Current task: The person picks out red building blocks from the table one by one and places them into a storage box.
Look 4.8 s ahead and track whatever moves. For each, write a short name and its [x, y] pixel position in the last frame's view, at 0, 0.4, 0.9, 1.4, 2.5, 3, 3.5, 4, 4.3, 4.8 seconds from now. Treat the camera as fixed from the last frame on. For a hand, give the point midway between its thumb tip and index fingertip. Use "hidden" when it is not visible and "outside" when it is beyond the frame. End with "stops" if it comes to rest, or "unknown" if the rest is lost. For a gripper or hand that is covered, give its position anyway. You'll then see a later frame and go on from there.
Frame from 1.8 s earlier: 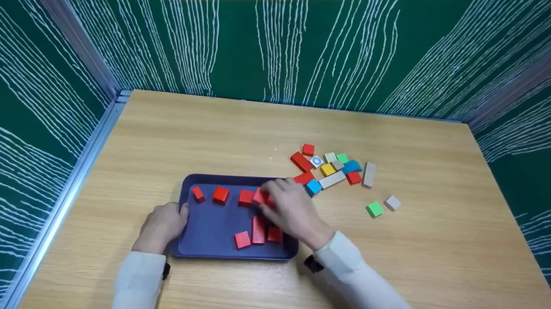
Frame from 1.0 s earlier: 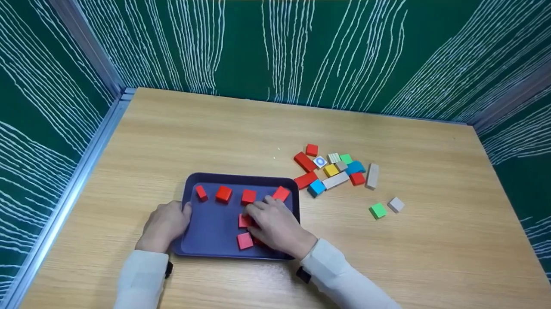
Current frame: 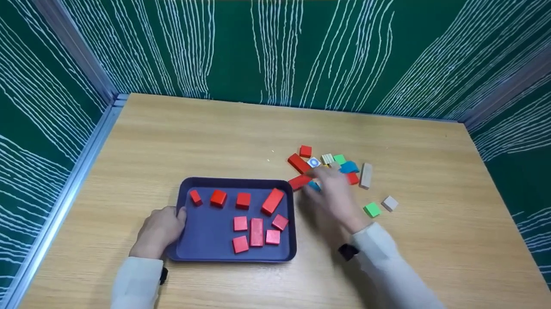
red cube block: [352, 179] [352, 179] [351, 178] [349, 178] [263, 190] [256, 197] stops
right hand: [315, 179] [362, 174] [362, 176] [360, 176] [275, 191] [268, 196] [270, 193] [309, 171] [312, 175] [310, 180]

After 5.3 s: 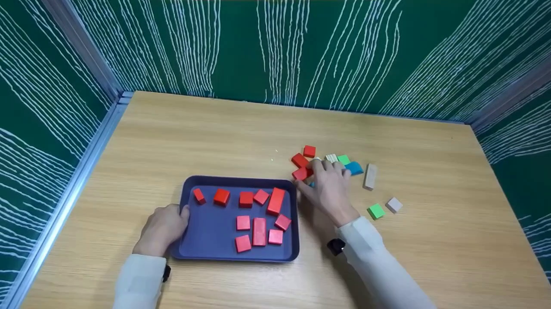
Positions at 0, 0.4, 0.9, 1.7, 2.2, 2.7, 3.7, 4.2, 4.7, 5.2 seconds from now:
long red rectangular block: [302, 173] [261, 188] [226, 219] [226, 226] stops
long red rectangular block: [300, 161] [300, 161] [300, 161] [300, 161] [300, 161] [300, 161] [301, 163] [281, 164] [223, 194] [207, 208]
right hand: [313, 173] [271, 187] [237, 222] [237, 228] [263, 196] [313, 168] [315, 165] [295, 164] [241, 188] [224, 204]

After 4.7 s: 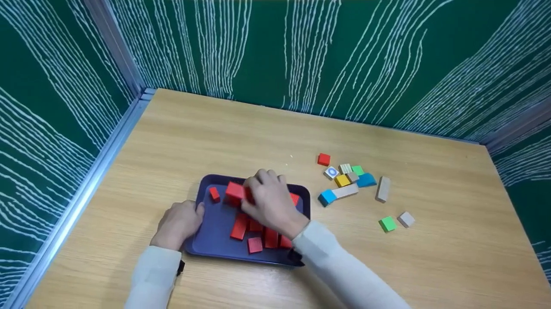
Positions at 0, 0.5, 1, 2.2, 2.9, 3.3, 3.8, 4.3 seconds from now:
long red rectangular block: [238, 194] [221, 207] [221, 213] stops
red cube block: [324, 160] [324, 160] [324, 160] [324, 160] [324, 159] [314, 163] [249, 196] [222, 226]
right hand: [256, 190] [239, 204] [237, 209] [333, 160] [336, 158] [327, 162] [264, 193] [234, 222]

